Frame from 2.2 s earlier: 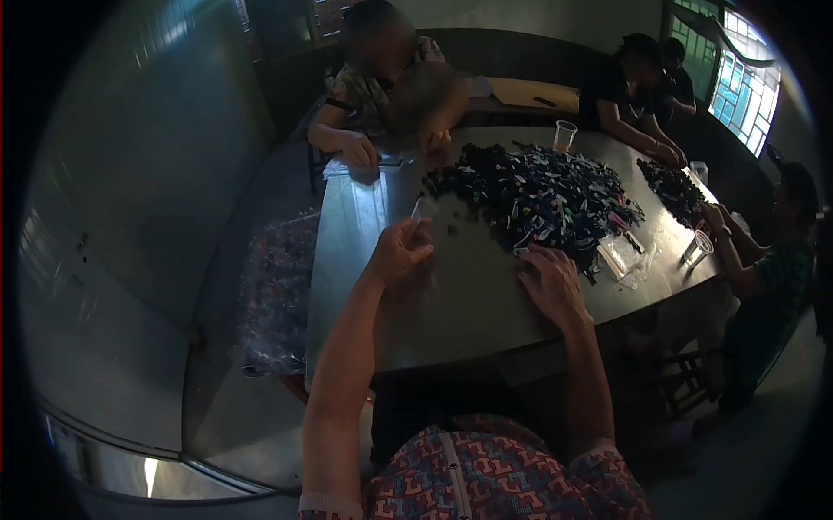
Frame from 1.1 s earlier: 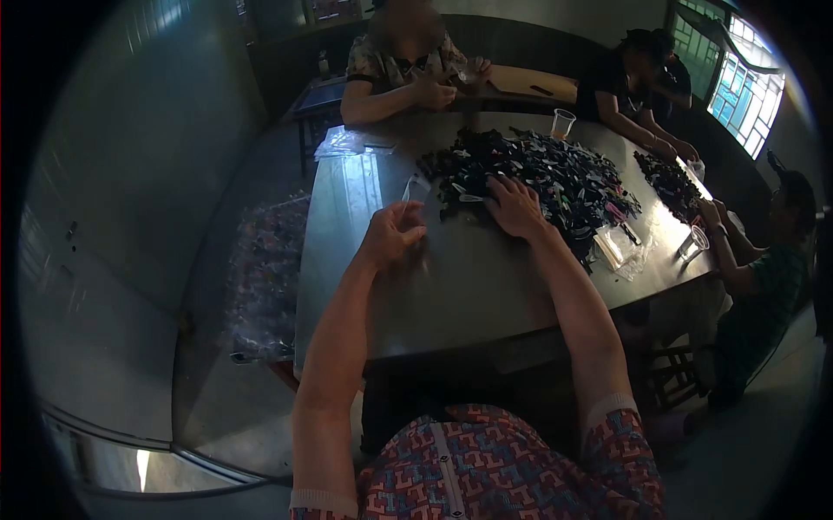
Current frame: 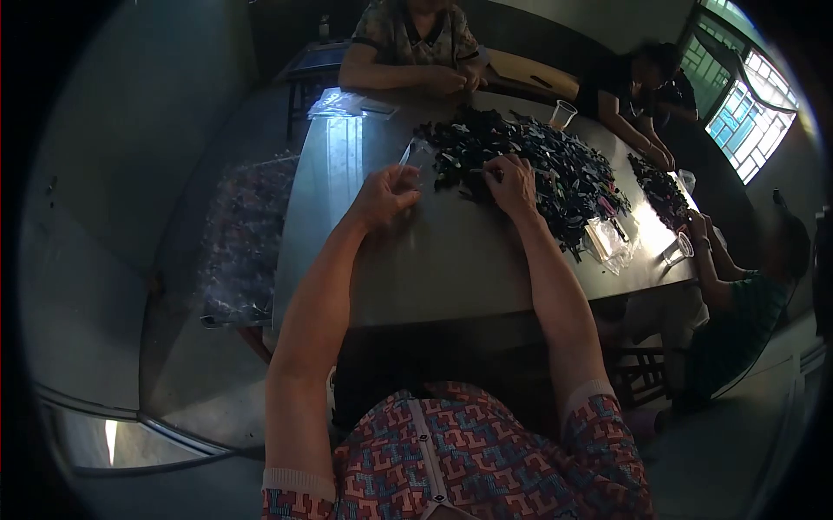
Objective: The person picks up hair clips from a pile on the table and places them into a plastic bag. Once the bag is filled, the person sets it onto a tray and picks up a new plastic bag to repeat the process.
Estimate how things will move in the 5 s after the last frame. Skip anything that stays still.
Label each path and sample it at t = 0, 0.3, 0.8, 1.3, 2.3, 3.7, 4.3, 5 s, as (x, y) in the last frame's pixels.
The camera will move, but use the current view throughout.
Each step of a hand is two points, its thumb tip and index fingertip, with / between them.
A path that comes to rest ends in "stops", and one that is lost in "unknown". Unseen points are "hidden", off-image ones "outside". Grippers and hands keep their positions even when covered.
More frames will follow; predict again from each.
light-colored snap hair clip: (478, 172) (479, 178) (475, 193) (442, 155) (410, 163) hidden hidden hidden
pale pink hair clip: hidden hidden hidden hidden hidden (490, 192) (491, 189) (497, 157)
right hand: (488, 174)/(490, 168) (491, 181)/(491, 174) (479, 197)/(480, 189) (457, 159)/(458, 150) (417, 165)/(420, 159) (501, 197)/(505, 194) (495, 192)/(500, 186) (494, 160)/(495, 154)

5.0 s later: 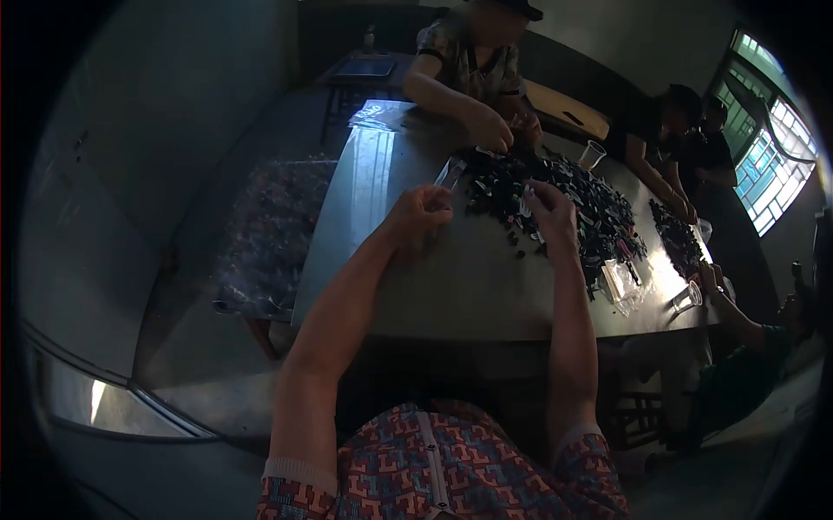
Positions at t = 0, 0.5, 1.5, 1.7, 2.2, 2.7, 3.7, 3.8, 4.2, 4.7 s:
small clear plastic bag: (445, 182) (445, 187) (443, 184) (444, 182) (443, 182) (444, 183) (443, 186) (443, 181) (447, 190) (446, 199)
pale pink hair clip: (528, 191) (455, 170) hidden hidden hidden hidden hidden hidden hidden hidden
small dark hair clip: hidden hidden hidden hidden (519, 211) (495, 227) (449, 169) hidden hidden hidden
left hand: (450, 213)/(449, 195) (451, 217)/(452, 197) (450, 215)/(450, 195) (451, 215)/(449, 196) (449, 214)/(448, 197) (450, 214)/(449, 196) (449, 215)/(448, 192) (449, 213)/(448, 192) (454, 216)/(455, 204) (444, 195)/(441, 190)
right hand: (526, 194)/(527, 189) (457, 167)/(463, 161) (513, 223)/(518, 196) (503, 216)/(505, 193) (528, 210)/(521, 202) (505, 230)/(505, 221) (455, 176)/(458, 167) (470, 166)/(470, 156) (459, 198)/(454, 194) (463, 190)/(459, 185)

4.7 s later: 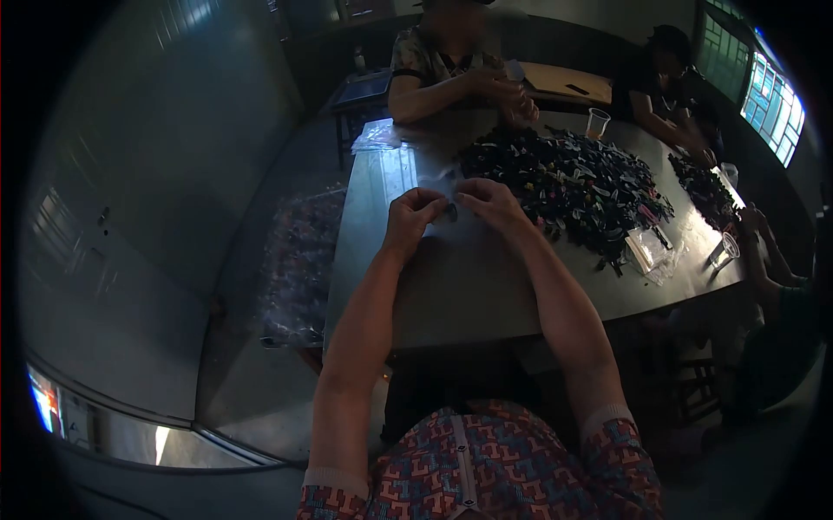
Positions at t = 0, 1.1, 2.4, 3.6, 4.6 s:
small clear plastic bag: (446, 205) (455, 218) (335, 322) (345, 296) hidden
left hand: (443, 202)/(441, 197) (441, 195)/(442, 194) (323, 310)/(323, 308) (370, 305)/(367, 301) (412, 209)/(415, 200)
right hand: (460, 193)/(457, 189) (458, 197)/(454, 199) (463, 196)/(463, 206) (459, 204)/(459, 212) (468, 190)/(467, 186)

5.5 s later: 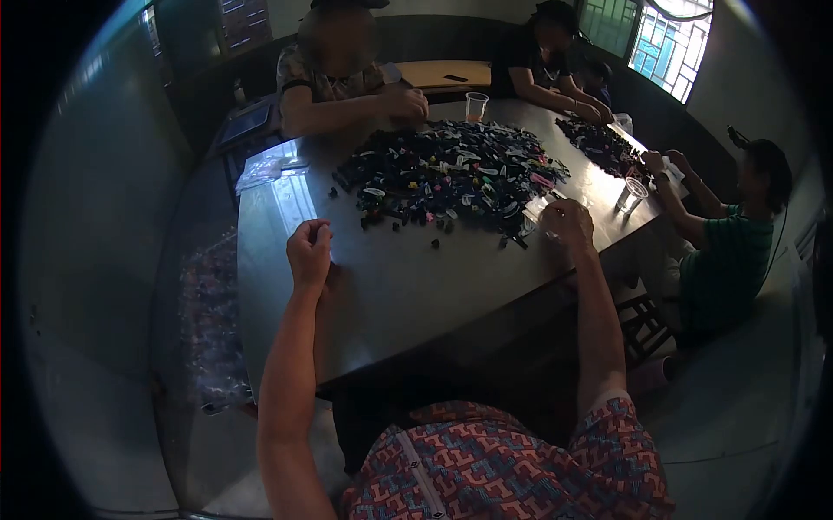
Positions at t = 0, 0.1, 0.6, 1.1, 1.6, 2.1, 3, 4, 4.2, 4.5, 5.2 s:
small clear plastic bag: (541, 212) (541, 212) (543, 215) (544, 185) (328, 233) (318, 233) (317, 225) (330, 243) (336, 246) (335, 241) (326, 232)
left hand: (323, 226)/(327, 224) (323, 226)/(327, 224) (327, 226)/(329, 224) (329, 224)/(332, 223) (319, 219)/(344, 227) (323, 224)/(334, 222) (335, 227)/(340, 222) (349, 263)/(351, 233) (351, 271)/(353, 246) (354, 267)/(356, 241) (338, 253)/(338, 228)
right hand: (547, 213)/(550, 211) (547, 210)/(551, 206) (547, 211)/(547, 213) (570, 167)/(562, 169) (353, 245)/(343, 233) (368, 131)/(367, 114) (337, 222)/(335, 211) (345, 245)/(336, 240) (342, 254)/(333, 251) (341, 258)/(333, 254) (392, 169)/(388, 164)

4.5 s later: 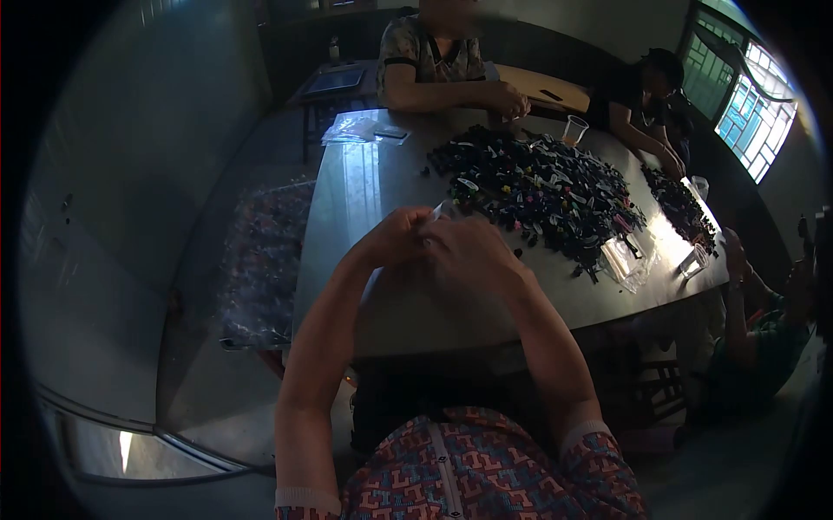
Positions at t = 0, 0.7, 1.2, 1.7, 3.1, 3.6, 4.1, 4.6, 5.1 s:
small clear plastic bag: (437, 221) (427, 208) (427, 206) (428, 207) (424, 205) stops
left hand: (438, 251)/(447, 227) (425, 233)/(431, 209) stops
right hand: (434, 240)/(425, 233) (502, 168)/(498, 162) (464, 159)/(466, 147) (504, 206)/(507, 182) (474, 183)/(469, 167) (495, 213)/(487, 194) (488, 209)/(482, 197) (495, 215)/(492, 206) (495, 211)/(494, 202)

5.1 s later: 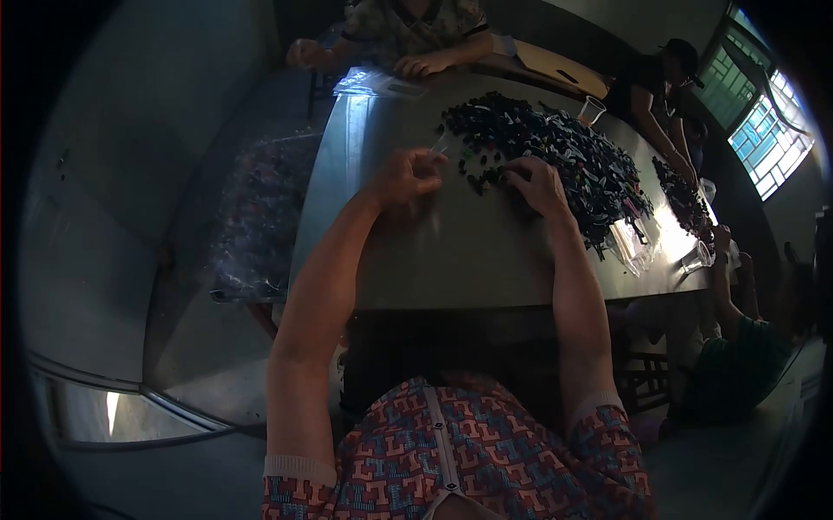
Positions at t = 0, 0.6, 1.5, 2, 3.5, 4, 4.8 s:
small black hair clip: (505, 173) (508, 172) (453, 153) hidden hidden hidden hidden
right hand: (510, 174)/(509, 166) (512, 178)/(514, 169) (455, 158)/(458, 151) (487, 151)/(486, 144) (484, 182)/(485, 173) (510, 160)/(517, 163) (567, 147)/(567, 148)

